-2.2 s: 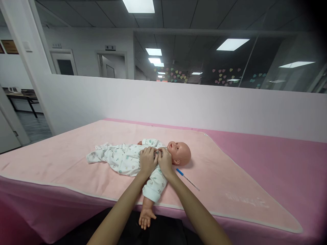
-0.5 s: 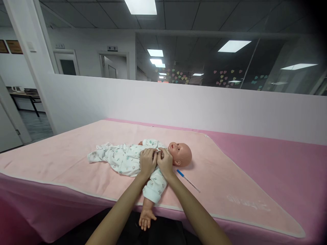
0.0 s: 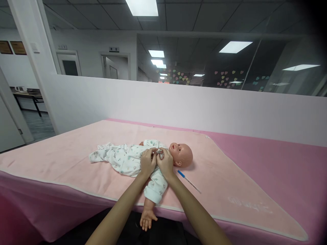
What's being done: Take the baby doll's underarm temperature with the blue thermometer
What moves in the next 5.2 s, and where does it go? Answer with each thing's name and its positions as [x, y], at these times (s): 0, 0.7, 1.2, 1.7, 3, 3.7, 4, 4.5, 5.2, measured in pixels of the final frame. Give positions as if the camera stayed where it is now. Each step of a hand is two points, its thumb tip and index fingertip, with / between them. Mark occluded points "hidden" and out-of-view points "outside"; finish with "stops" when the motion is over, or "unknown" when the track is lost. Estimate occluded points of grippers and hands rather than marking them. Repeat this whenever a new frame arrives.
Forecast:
left hand: [156, 153]/[158, 151] [157, 155]/[159, 152] [147, 153]/[150, 152] [147, 153]/[150, 151] [152, 157]/[156, 152] [151, 157]/[155, 151] [151, 156]/[154, 150] [150, 156]/[153, 152] [149, 154]/[152, 154]
right hand: [160, 154]/[159, 149] [161, 154]/[158, 149] [156, 158]/[153, 155] [155, 155]/[152, 155] [158, 154]/[156, 153] [157, 154]/[156, 154] [157, 154]/[156, 154] [157, 153]/[156, 154] [155, 154]/[157, 150]

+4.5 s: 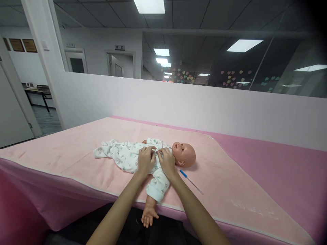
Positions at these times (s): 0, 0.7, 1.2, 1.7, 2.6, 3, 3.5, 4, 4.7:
left hand: [152, 154]/[156, 150] [152, 152]/[155, 153] [152, 152]/[156, 153] [152, 153]/[155, 153] [140, 151]/[144, 151] [139, 154]/[142, 151] stops
right hand: [159, 152]/[158, 152] [157, 153]/[160, 149] [157, 153]/[160, 148] [157, 153]/[160, 146] [155, 155]/[153, 150] [145, 151]/[143, 151] stops

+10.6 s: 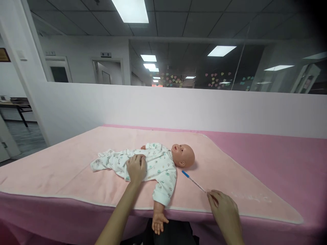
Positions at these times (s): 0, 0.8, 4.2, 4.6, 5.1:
blue-capped thermometer: [195, 182] [199, 175] [203, 181] stops
right hand: [210, 195]/[209, 195] [201, 168]/[203, 171] [204, 177]/[198, 183] stops

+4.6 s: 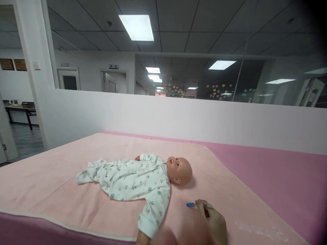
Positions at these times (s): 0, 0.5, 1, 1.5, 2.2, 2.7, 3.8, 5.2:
blue-capped thermometer: [199, 205] [200, 204] [197, 211] [256, 161] [197, 204] [195, 213] [193, 208] [193, 208]
right hand: [199, 201]/[194, 208] [199, 200]/[193, 207] [194, 203]/[195, 214] [228, 157]/[218, 169] [195, 188]/[193, 206] [190, 211]/[186, 203] [159, 169]/[154, 166] [160, 168]/[157, 161]

